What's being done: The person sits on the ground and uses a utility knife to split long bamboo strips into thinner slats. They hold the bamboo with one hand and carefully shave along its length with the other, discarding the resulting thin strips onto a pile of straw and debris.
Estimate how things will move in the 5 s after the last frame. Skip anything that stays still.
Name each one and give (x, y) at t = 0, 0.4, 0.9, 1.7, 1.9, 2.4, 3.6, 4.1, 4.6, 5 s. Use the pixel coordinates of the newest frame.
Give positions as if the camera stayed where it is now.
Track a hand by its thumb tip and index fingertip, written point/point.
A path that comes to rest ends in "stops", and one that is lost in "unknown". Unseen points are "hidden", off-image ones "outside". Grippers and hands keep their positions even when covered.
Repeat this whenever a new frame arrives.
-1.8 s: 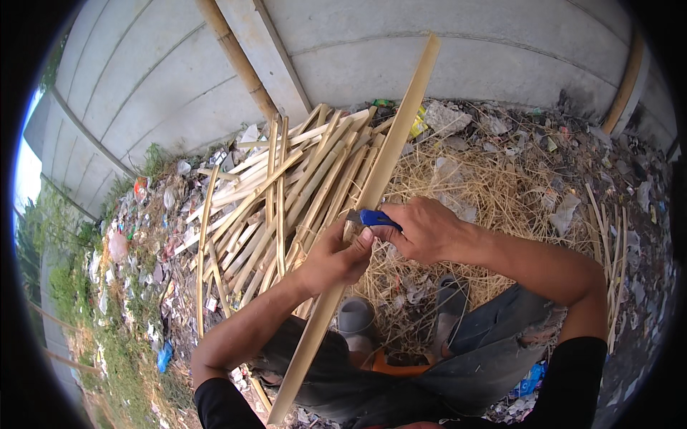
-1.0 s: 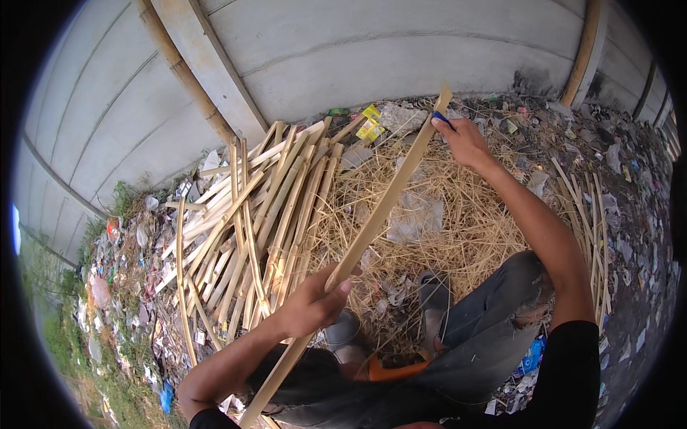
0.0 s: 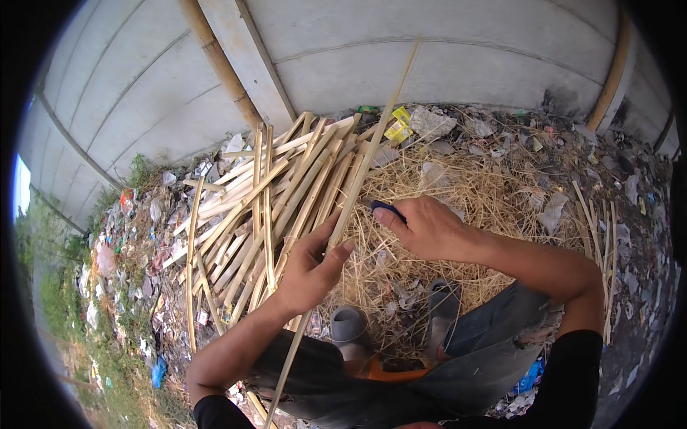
long bamboo strip: (339, 231) (336, 238) (348, 233) (344, 240) (349, 240) (333, 219) (354, 231) (332, 222) (392, 286) (323, 241)
blue utility knife: (389, 210) (370, 243) (405, 175) (361, 261) (400, 174) (361, 224) (389, 205) (368, 206) (554, 126) (462, 123)
left hand: (350, 248)/(345, 217) (347, 256)/(340, 222) (358, 271)/(346, 228) (350, 272)/(345, 237) (353, 273)/(345, 237) (339, 255)/(326, 212) (367, 253)/(361, 246) (350, 244)/(344, 235) (366, 335)/(368, 323) (345, 263)/(333, 272)
right hand: (380, 215)/(401, 227) (365, 241)/(392, 246) (402, 176)/(417, 194) (357, 254)/(385, 251) (391, 184)/(409, 201) (355, 235)/(378, 232) (379, 213)/(404, 224) (362, 212)/(386, 208) (553, 118)/(549, 143) (461, 123)/(481, 152)

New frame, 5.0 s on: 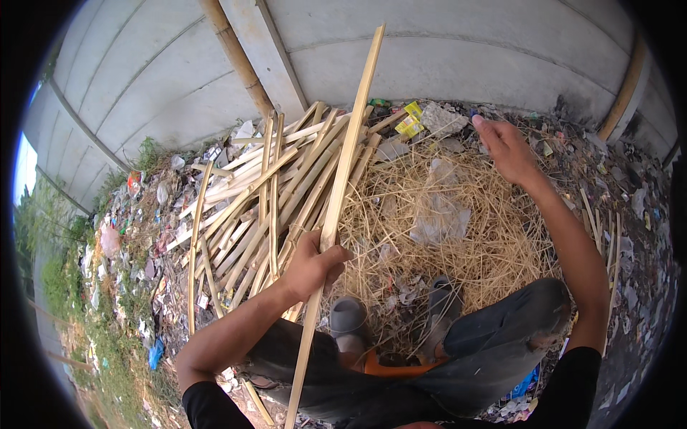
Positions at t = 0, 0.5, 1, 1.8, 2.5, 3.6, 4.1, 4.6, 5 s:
long bamboo strip: (331, 227) (351, 238) (376, 273) (347, 238) (353, 249) (374, 254) (346, 233) (378, 246) (377, 262)
blue utility knife: (477, 118) (376, 235) (494, 118) (372, 238) (408, 170) (459, 156) (474, 160) (484, 141) (464, 157)
left hand: (350, 251)/(338, 260) (357, 270)/(355, 262) (360, 323)/(358, 313) (361, 261)/(358, 251) (353, 299)/(352, 284) (361, 306)/(374, 280) (349, 280)/(360, 251) (363, 297)/(367, 288) (364, 297)/(368, 263)
right hand: (476, 118)/(494, 149) (367, 245)/(396, 245) (487, 113)/(499, 145) (365, 247)/(388, 255) (402, 177)/(425, 193) (438, 151)/(446, 169) (466, 165)/(475, 171) (473, 137)/(482, 159) (457, 158)/(472, 179)

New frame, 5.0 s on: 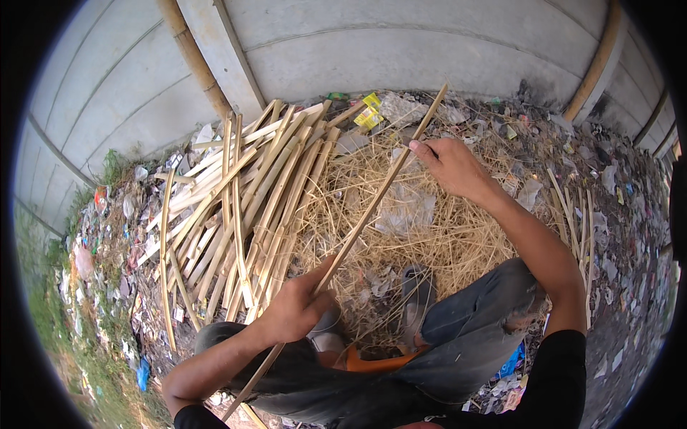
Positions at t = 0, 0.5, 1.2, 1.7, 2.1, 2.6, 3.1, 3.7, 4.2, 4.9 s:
long bamboo strip: (339, 258) (321, 223) (345, 245) (337, 238) (319, 224) (314, 222) (316, 225) (318, 226) (317, 230) (316, 234)
blue utility knife: (421, 145) (376, 162) (428, 109) (388, 171) (352, 176) (352, 188) (357, 188) (354, 199) (351, 211) (356, 221)
left hand: (330, 295)/(330, 260) (325, 273)/(328, 231) (338, 305)/(340, 266) (331, 285)/(332, 256) (318, 273)/(321, 237) (308, 275)/(313, 243) (313, 274)/(312, 240) (312, 274)/(315, 249) (316, 273)/(315, 242) (317, 270)/(320, 243)
right hand: (413, 146)/(431, 166) (364, 164)/(390, 181) (422, 112)/(423, 130) (387, 171)/(410, 190) (352, 174)/(378, 193) (336, 189)/(370, 213) (336, 196)/(380, 211) (331, 206)/(377, 225) (328, 234)/(373, 235) (359, 252)/(377, 239)

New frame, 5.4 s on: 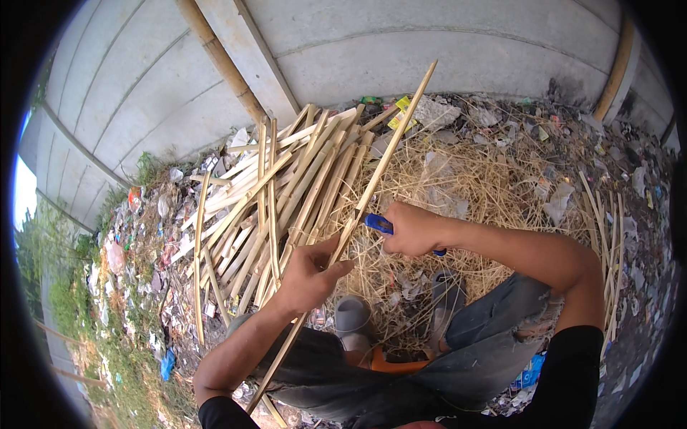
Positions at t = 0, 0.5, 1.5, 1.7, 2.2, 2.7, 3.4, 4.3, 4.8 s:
long bamboo strip: (346, 234) (346, 235) (335, 232) (336, 230) (214, 197) (170, 198) (331, 246) (350, 263) (341, 262)
blue utility knife: (382, 224) (377, 231) (363, 238) (361, 236) (423, 191) (460, 176) (386, 203) (372, 214) (359, 245)
left hand: (349, 263)/(336, 238) (366, 261)/(355, 250) (330, 229)/(338, 217) (329, 229)/(334, 216) (188, 153)/(198, 150) (171, 190)/(171, 190) (338, 262)/(341, 246) (351, 287)/(351, 273) (345, 293)/(335, 265)
right hand: (389, 250)/(399, 244) (385, 252)/(398, 248) (349, 266)/(377, 255) (339, 254)/(377, 258) (420, 166)/(426, 197) (447, 139)/(450, 155) (343, 192)/(351, 203) (369, 221)/(387, 226) (356, 238)/(388, 238)

